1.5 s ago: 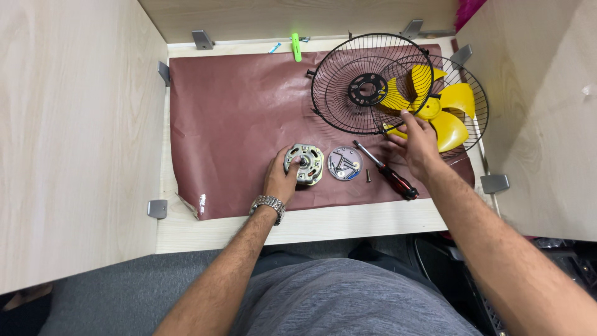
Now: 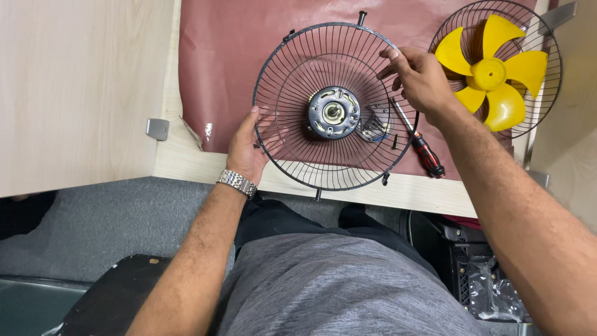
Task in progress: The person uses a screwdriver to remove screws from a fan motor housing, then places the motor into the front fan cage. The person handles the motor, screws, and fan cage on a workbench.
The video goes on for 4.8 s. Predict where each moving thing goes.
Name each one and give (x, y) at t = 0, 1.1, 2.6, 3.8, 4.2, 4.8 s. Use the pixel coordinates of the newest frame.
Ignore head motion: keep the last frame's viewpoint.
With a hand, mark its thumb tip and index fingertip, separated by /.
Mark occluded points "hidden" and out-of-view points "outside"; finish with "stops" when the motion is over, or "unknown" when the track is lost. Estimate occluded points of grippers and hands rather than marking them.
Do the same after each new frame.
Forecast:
left hand: (253, 109)/(270, 110) (306, 140)/(312, 94) (346, 130)/(322, 87) (345, 125)/(321, 80) stops
right hand: (389, 51)/(381, 56) (380, 46)/(379, 51) (387, 132)/(392, 123) (391, 123)/(395, 104) (390, 131)/(386, 121) (389, 128)/(386, 125)

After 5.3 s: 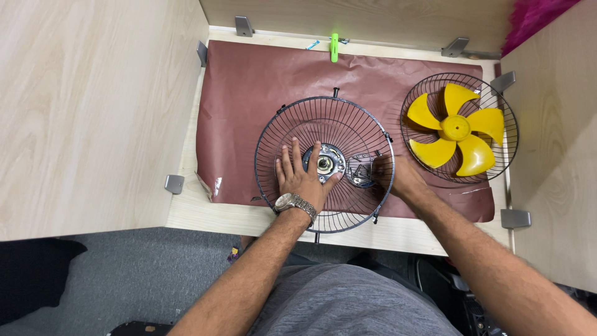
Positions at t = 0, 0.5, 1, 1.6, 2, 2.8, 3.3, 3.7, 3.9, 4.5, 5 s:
small brass-colored washer: hidden hidden hidden hidden hidden (390, 146) (332, 146) (328, 150) stops
metal screw: hidden hidden hidden hidden hidden (387, 138) (348, 144) (357, 142) (349, 157) (347, 154) hidden
right hand: (375, 174)/(374, 173) (375, 177)/(373, 171) (373, 178)/(374, 171) (374, 182)/(375, 177) (379, 177)/(379, 171) (397, 148)/(400, 142) (333, 144)/(336, 135) (348, 146)/(349, 137) (347, 163)/(344, 152) (348, 160)/(344, 150) (338, 154)/(337, 148)

